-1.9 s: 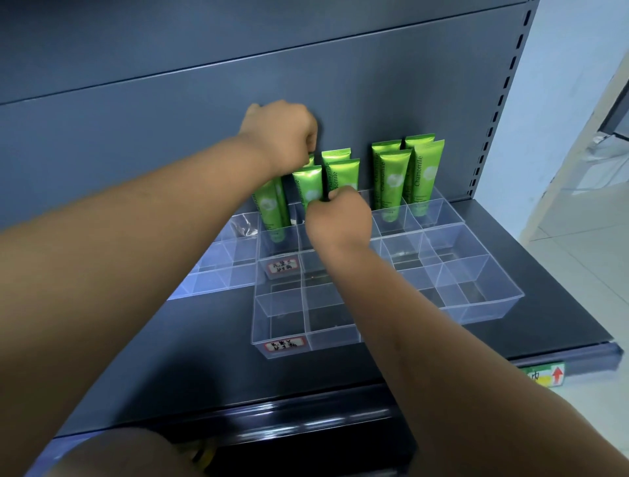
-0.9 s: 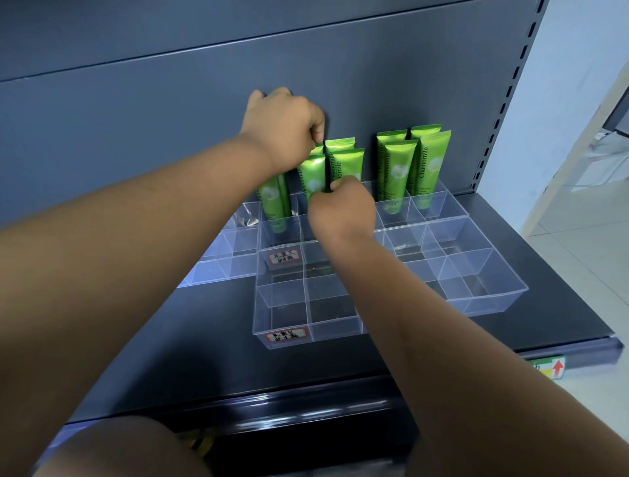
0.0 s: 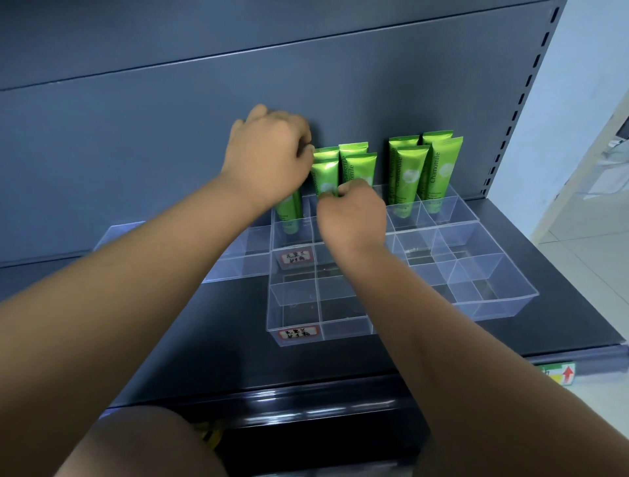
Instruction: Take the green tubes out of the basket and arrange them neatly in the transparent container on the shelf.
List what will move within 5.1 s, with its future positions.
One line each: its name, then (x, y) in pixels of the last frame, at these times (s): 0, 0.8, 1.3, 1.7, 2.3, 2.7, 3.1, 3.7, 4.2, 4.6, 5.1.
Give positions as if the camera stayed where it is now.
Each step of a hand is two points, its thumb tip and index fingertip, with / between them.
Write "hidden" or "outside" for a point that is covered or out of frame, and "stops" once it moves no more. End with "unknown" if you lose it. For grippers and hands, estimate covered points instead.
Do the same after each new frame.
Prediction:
left hand: (303, 146)/(300, 145) outside outside outside outside outside outside outside outside outside outside
right hand: (331, 194)/(335, 198) outside outside outside outside outside outside outside outside outside outside

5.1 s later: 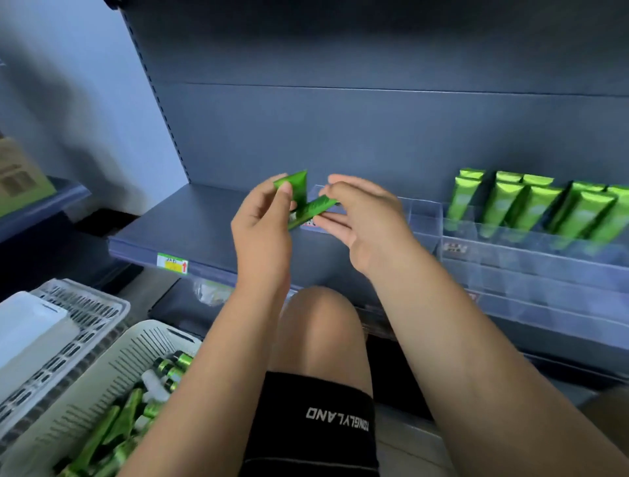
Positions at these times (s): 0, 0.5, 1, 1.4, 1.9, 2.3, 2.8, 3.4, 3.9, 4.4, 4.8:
green tube with black cap: (296, 191) (397, 187) (479, 190) (536, 204) (598, 206) (587, 225) (582, 231) stops
green tube with black cap: (313, 210) (415, 219) (559, 238) outside outside outside outside stops
left hand: (283, 193)/(291, 186) (395, 190)/(407, 188) (481, 172)/(491, 183) (544, 181)/(545, 192) (604, 187)/(600, 200) (598, 205)/(578, 217) (586, 226)/(566, 229) (574, 238)/(565, 240) (574, 237)/(566, 237) (576, 236)/(555, 241) (573, 234)/(575, 235)
right hand: (325, 190)/(328, 183) (398, 212)/(411, 194) (577, 207)/(587, 204) outside outside outside outside outside outside outside outside

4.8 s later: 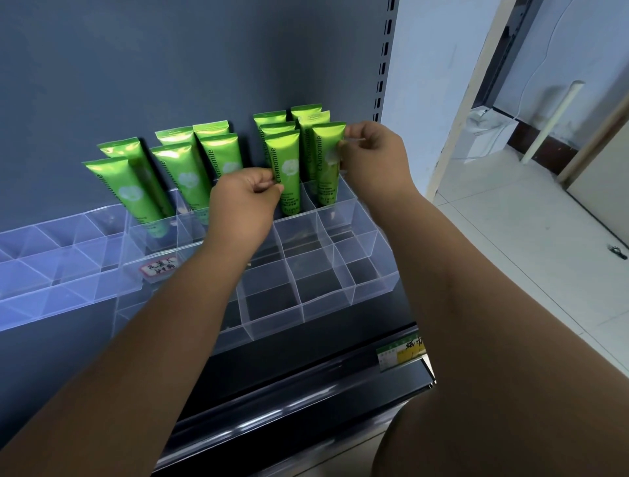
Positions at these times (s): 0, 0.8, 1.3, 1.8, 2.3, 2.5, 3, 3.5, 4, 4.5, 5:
green tube with black cap: (286, 172) (283, 169) (249, 180) stops
left hand: (278, 184)/(280, 184) (279, 178)/(275, 183) (250, 162)/(229, 192) outside unknown
right hand: (343, 149)/(334, 145) (357, 163)/(361, 158) (301, 183)/(320, 195) outside/(48, 249) unknown

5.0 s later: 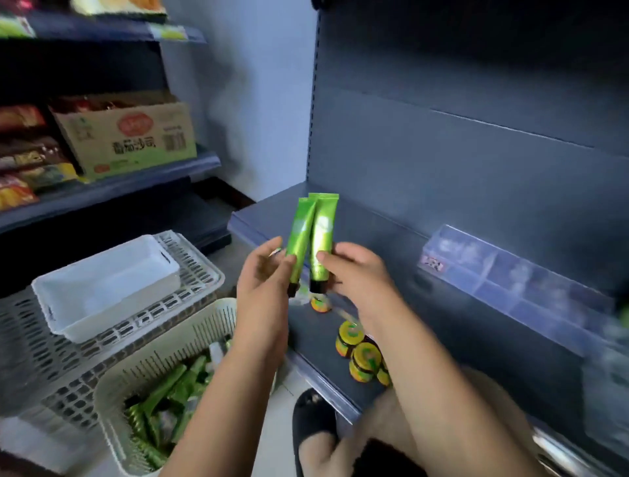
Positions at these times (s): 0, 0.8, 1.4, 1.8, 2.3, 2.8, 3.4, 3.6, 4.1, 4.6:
green tube with black cap: (300, 243) outside outside outside outside outside outside outside outside outside
green tube with black cap: (322, 240) outside outside outside outside outside outside outside outside outside
left hand: (291, 259)/(285, 242) outside outside outside outside outside outside outside outside outside
right hand: (314, 259)/(314, 256) outside outside outside outside outside outside outside outside outside

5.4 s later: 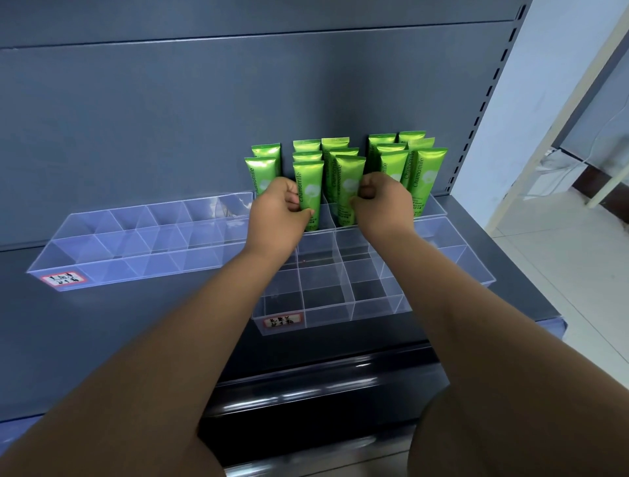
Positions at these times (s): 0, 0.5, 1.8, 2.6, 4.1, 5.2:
green tube with black cap: (310, 194) (307, 194) (310, 194) (293, 208) stops
green tube with black cap: (348, 189) (349, 189) (350, 188) (339, 225) stops
left hand: (308, 213)/(296, 202) (307, 218)/(298, 201) (309, 214)/(299, 199) (260, 231)/(243, 227) outside outside
right hand: (361, 197)/(358, 184) (362, 197)/(359, 190) (373, 195)/(365, 187) (266, 225)/(272, 190) outside outside

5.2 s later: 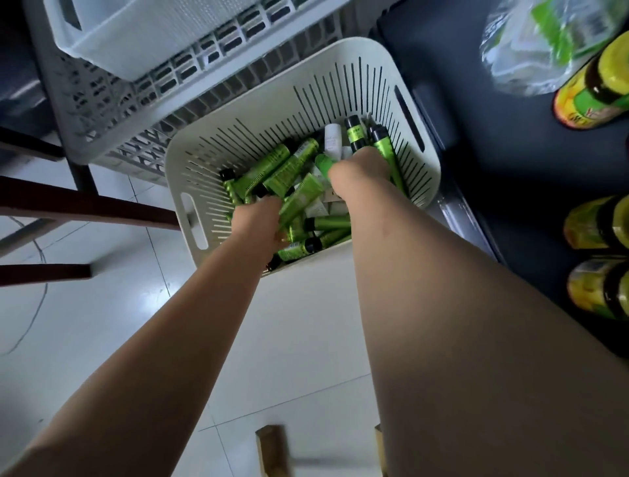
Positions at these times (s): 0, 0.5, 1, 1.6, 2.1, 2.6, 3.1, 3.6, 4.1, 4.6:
green tube with black cap: (298, 201) (300, 205) (274, 156) hidden hidden hidden hidden hidden hidden hidden
green tube with black cap: (326, 165) (336, 163) (317, 89) hidden hidden hidden hidden hidden hidden hidden
left hand: (281, 211)/(275, 216) (297, 213)/(294, 199) (276, 118)/(264, 147) unknown
right hand: (340, 173)/(345, 165) (349, 162)/(357, 159) (327, 79)/(343, 106) unknown

